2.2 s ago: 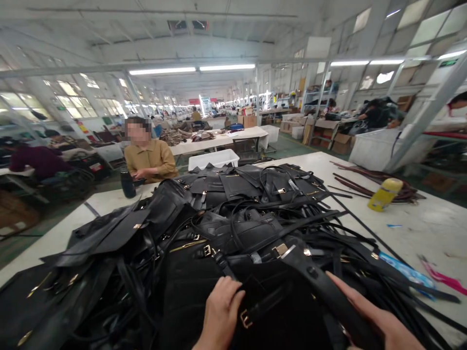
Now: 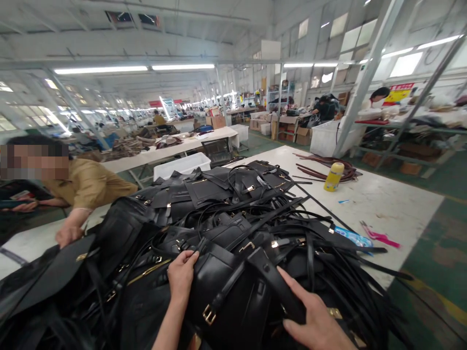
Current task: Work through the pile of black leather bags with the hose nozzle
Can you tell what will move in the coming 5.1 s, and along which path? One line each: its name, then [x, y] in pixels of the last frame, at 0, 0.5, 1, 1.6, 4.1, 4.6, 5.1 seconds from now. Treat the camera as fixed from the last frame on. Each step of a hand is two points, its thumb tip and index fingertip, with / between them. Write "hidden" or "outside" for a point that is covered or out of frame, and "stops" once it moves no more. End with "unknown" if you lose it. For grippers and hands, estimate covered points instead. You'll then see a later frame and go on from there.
black hose nozzle: [276, 282] [272, 288] [233, 270] [215, 264] hidden hidden outside
black leather bag with gold buckles: [230, 297] [231, 300] [215, 303] hidden outside outside outside
left hand: [199, 252]/[197, 256] [210, 250]/[210, 256] [207, 245]/[212, 245] unknown
right hand: [300, 331]/[279, 271] [298, 335]/[277, 274] [241, 296]/[234, 250] [217, 292]/[220, 249] unknown

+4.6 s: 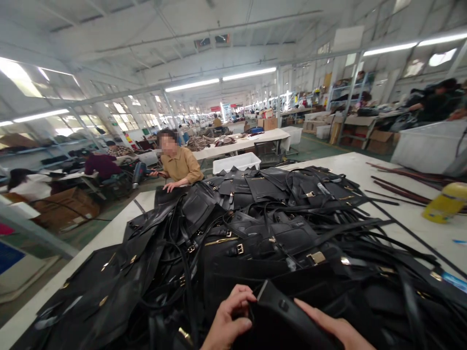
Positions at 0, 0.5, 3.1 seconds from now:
black hose nozzle: hidden [281, 309] [310, 324]
black leather bag with gold buckles: [274, 326] [275, 329] [258, 277]
left hand: [251, 325]/[254, 306] [257, 299]/[256, 306] [276, 295]/[270, 288]

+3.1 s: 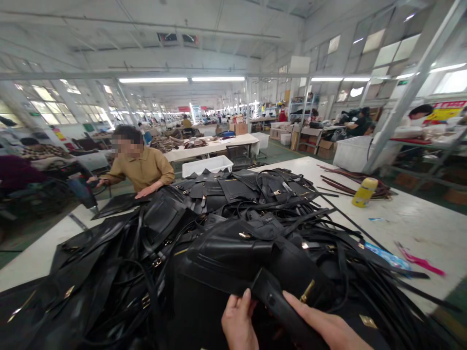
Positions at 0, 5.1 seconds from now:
black hose nozzle: [281, 306] [220, 264]
right hand: outside/[280, 295] [239, 293]/[220, 252]

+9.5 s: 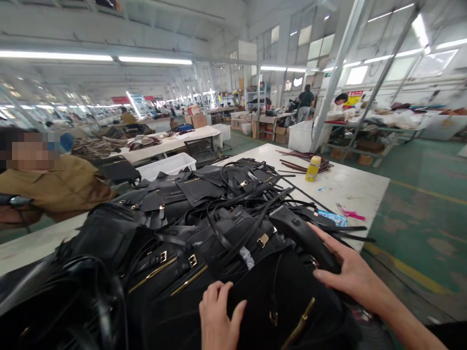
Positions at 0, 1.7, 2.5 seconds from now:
black hose nozzle: [303, 236] [249, 227] [244, 230]
right hand: [318, 271]/[309, 226] [263, 244]/[246, 217] [252, 244]/[242, 220]

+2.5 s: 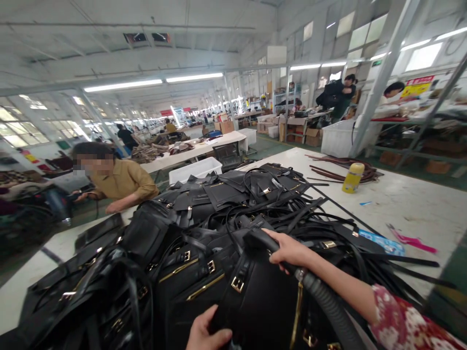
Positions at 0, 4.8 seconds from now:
black hose nozzle: [263, 242] [256, 252]
right hand: [270, 259]/[260, 231] [271, 278]/[256, 238]

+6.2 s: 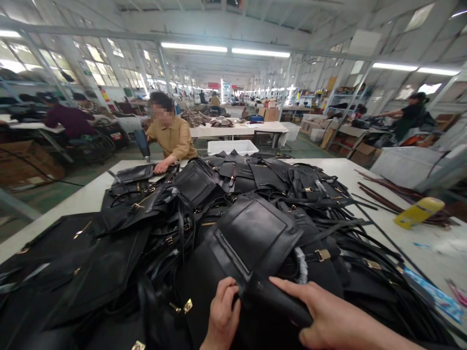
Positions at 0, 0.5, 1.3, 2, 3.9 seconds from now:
black hose nozzle: [277, 299] [257, 277] [246, 287] [267, 325] [261, 312]
black leather bag with gold buckles: [244, 253] [235, 254] [231, 257] [234, 256] [238, 244]
left hand: [234, 297]/[240, 292] [242, 322]/[242, 316] [232, 298]/[233, 296] [239, 301]/[240, 297] [237, 263]/[242, 267]
right hand: [317, 343]/[271, 283] [277, 311]/[257, 261] [273, 326]/[249, 270] outside/[259, 303] outside/[267, 304]

